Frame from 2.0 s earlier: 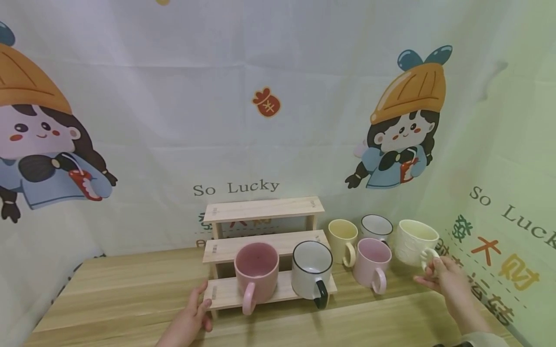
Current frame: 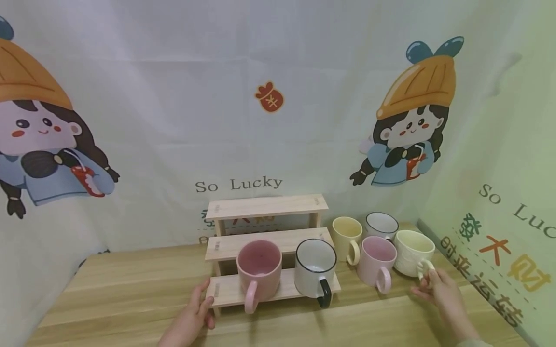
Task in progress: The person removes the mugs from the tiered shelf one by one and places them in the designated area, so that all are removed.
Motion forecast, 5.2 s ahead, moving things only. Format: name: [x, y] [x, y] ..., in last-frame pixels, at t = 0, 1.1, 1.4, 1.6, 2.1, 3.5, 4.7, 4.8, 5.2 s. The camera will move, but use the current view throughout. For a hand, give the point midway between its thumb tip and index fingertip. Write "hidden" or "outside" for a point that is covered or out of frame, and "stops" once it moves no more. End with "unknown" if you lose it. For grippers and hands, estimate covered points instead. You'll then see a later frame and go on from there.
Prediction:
right hand: [407, 267] [405, 272] [414, 266] [415, 265] [403, 260] [350, 269] [316, 279] [314, 280] [309, 282]

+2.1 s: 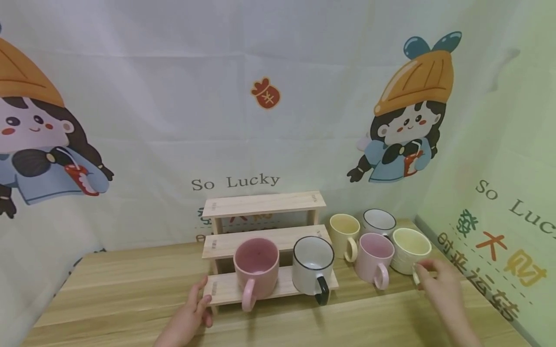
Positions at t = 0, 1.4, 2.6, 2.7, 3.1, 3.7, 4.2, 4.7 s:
white mug with black rim and handle: [313, 265] [313, 265] [313, 265] [313, 265] [312, 265] [314, 266] [326, 266] [345, 261]
right hand: [400, 257] [348, 267] [314, 276] [312, 277] [307, 279] [315, 279] [328, 279] [343, 275]

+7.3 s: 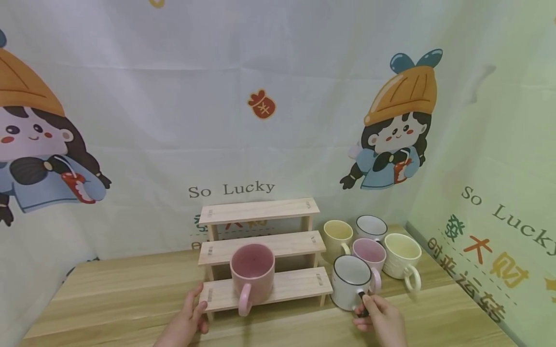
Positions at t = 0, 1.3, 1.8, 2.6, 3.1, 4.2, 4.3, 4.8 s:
right hand: [349, 292] [360, 280] [352, 280] [318, 278] [294, 281] [253, 285] [250, 285] [239, 295]

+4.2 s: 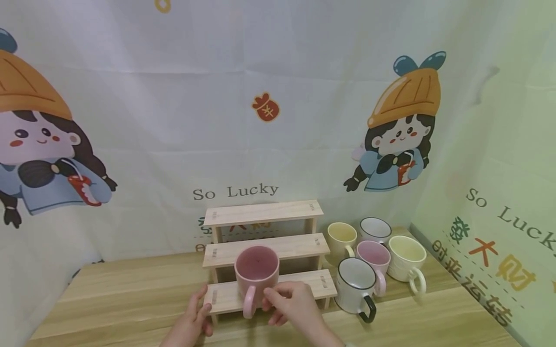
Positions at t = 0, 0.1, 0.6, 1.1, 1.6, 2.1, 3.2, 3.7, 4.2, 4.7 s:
large pink mug: [257, 276] [257, 276] [257, 274] [255, 277] [257, 281] [261, 282] [300, 266] [338, 255] [372, 256] [406, 258]
right hand: [258, 287] [255, 287] [243, 297] [247, 300] [262, 292] [272, 288] [310, 279] [345, 271] [376, 271] [403, 272]

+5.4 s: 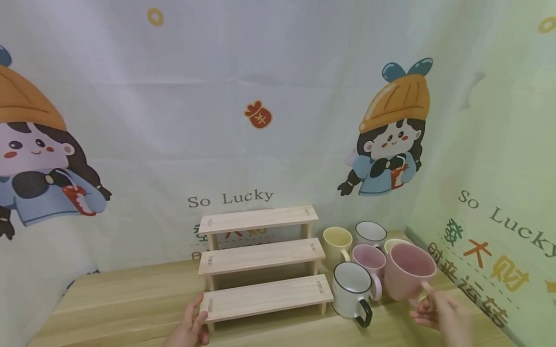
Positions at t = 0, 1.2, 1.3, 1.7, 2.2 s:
large pink mug: [408, 272] [402, 288] stops
right hand: [406, 285] [396, 300] [396, 300] [394, 296] [408, 282]

